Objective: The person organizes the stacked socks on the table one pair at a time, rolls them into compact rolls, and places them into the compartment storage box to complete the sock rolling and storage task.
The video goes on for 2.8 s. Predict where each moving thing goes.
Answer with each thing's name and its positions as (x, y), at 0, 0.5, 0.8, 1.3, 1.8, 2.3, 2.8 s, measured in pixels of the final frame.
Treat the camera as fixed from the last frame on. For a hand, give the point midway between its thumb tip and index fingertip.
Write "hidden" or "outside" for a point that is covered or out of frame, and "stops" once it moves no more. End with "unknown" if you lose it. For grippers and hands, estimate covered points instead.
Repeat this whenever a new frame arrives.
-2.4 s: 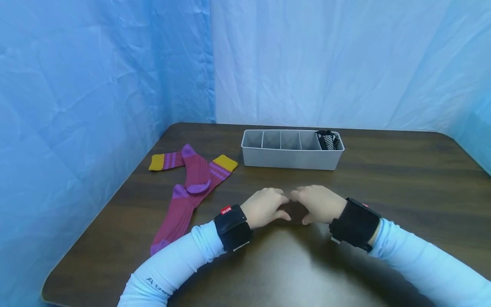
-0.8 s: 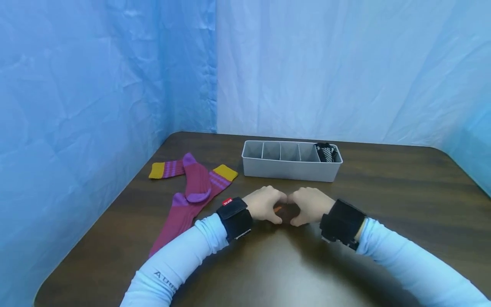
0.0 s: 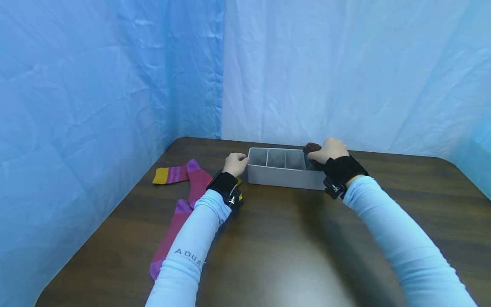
right hand: (314, 156) (311, 156) (309, 159) (306, 158) (304, 162) (310, 174) (301, 163)

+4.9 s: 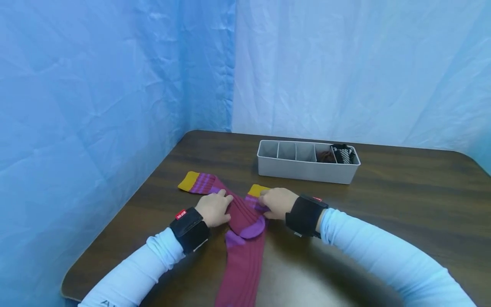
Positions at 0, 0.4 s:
magenta sock with yellow cuff: (248, 248) (257, 235)
magenta sock with yellow cuff: (230, 203) (210, 195)
left hand: (228, 207) (209, 198)
right hand: (261, 212) (278, 208)

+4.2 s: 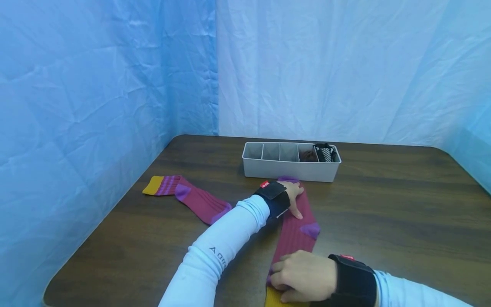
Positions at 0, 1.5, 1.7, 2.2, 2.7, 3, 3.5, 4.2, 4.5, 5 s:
magenta sock with yellow cuff: (299, 234) (304, 235) (305, 234) (306, 235) (305, 234) (305, 233) (306, 244) stops
magenta sock with yellow cuff: (190, 194) (190, 194) (190, 194) (190, 193) (202, 202) (225, 216) (263, 251) (274, 226) (282, 224) (304, 216)
left hand: (300, 202) (301, 202) (301, 202) (241, 211) (246, 220) (275, 239) (299, 238) (273, 237) (265, 238) (281, 258)
right hand: (275, 296) (294, 289) (292, 288) (303, 275) (302, 273) (300, 271) (290, 245) (313, 199) (329, 182) (341, 169)

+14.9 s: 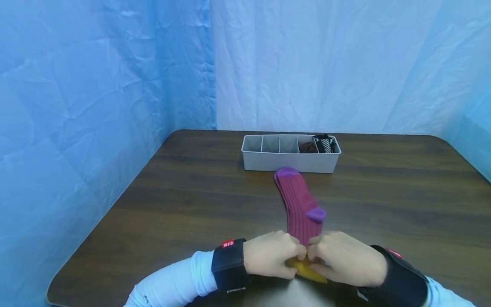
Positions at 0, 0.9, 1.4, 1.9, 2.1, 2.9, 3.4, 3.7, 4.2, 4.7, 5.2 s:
magenta sock with yellow cuff: (289, 219) (287, 222) (286, 216) (285, 216) (285, 216) (277, 214) (276, 211) (277, 215) (275, 212) (269, 212) (269, 215)
magenta sock with yellow cuff: (304, 219) (302, 222) (301, 220) (301, 221) (301, 221) (295, 223) (297, 222) (296, 220) (294, 219) (290, 226) (292, 225)
left hand: (295, 266) (294, 254) (300, 254) (294, 253) (293, 250) (289, 257) (291, 249) (297, 253) (292, 245) (288, 252) (290, 252)
right hand: (310, 268) (308, 261) (309, 251) (306, 256) (308, 258) (308, 269) (306, 262) (307, 255) (303, 252) (300, 264) (301, 259)

